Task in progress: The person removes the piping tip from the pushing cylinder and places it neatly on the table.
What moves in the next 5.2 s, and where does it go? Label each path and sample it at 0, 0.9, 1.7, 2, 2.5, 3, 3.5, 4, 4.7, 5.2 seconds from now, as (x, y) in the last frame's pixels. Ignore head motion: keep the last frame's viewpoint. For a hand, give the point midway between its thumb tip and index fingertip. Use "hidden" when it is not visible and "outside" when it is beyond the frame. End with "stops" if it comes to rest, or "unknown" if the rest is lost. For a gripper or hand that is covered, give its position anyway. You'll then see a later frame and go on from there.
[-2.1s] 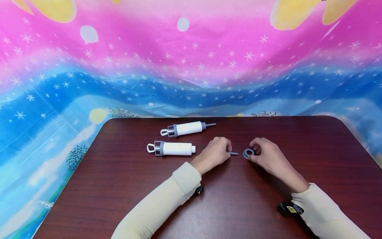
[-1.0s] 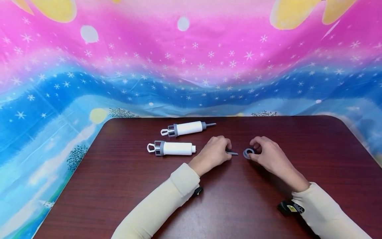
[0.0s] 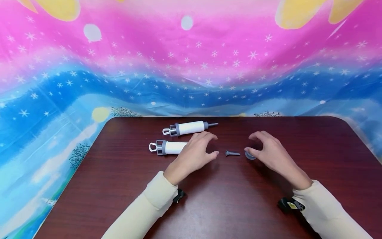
white piping cylinder with plunger: (187, 128) (187, 128) (188, 128) (189, 128) (190, 128) (195, 128) (201, 132) (202, 134) (204, 137) (203, 139)
gray coupler ring: (206, 125) (206, 125) (205, 124) (205, 125) (208, 124) (217, 125) (226, 131) (228, 134) (232, 136) (232, 138)
long gray piping tip: (213, 124) (213, 124) hidden hidden hidden hidden (233, 131) (237, 134) (241, 137) (240, 138)
left hand: (219, 146) (190, 127) (193, 128) (193, 128) (196, 128) (202, 128) (209, 133) (210, 135) (212, 139) (212, 140)
right hand: (249, 144) (210, 129) (202, 125) (203, 126) (205, 126) (213, 127) (223, 132) (228, 134) (232, 137) (231, 140)

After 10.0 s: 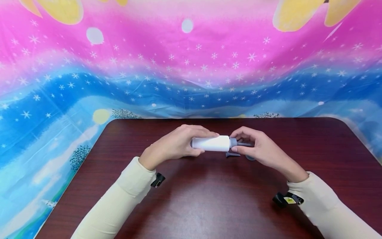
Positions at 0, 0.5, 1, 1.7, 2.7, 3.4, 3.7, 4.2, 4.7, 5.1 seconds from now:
white piping cylinder with plunger: (204, 143) (203, 142) (198, 144) (181, 157) (174, 169) stops
left hand: (213, 144) (212, 144) (206, 145) (186, 158) (179, 170) stops

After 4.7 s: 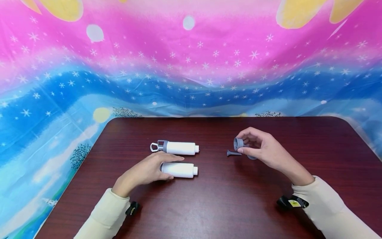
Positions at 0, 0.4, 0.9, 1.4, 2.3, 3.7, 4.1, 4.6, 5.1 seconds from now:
gray coupler ring: (238, 143) (238, 144) (238, 144) (235, 146) (228, 148) (225, 146) (224, 146) (223, 147) (225, 150)
long gray piping tip: (246, 145) (246, 146) (245, 146) (243, 148) (236, 150) (232, 150) stops
left hand: (180, 169) (181, 168) (191, 160) (210, 155) (230, 151) (227, 148) (226, 147) (226, 148) (227, 150)
right hand: (239, 145) (239, 145) (238, 145) (236, 147) (231, 149) (233, 151) stops

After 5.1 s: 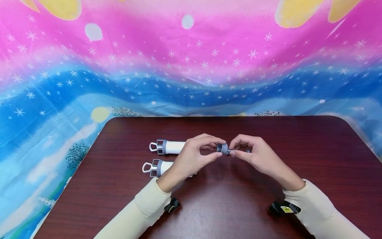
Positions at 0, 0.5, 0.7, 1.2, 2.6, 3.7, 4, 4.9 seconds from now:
gray coupler ring: (224, 149) (225, 149) (225, 149) (223, 146) (227, 147) (251, 156) (254, 164) (256, 173)
long gray piping tip: (229, 151) (219, 149) (219, 148) (229, 148) (221, 149) (234, 162) (235, 168) (237, 174)
left hand: (226, 149) (226, 149) (226, 149) (224, 146) (223, 146) (233, 163) (233, 169) (234, 175)
right hand: (231, 152) (232, 153) (231, 152) (231, 149) (230, 148) (254, 158) (256, 163) (257, 172)

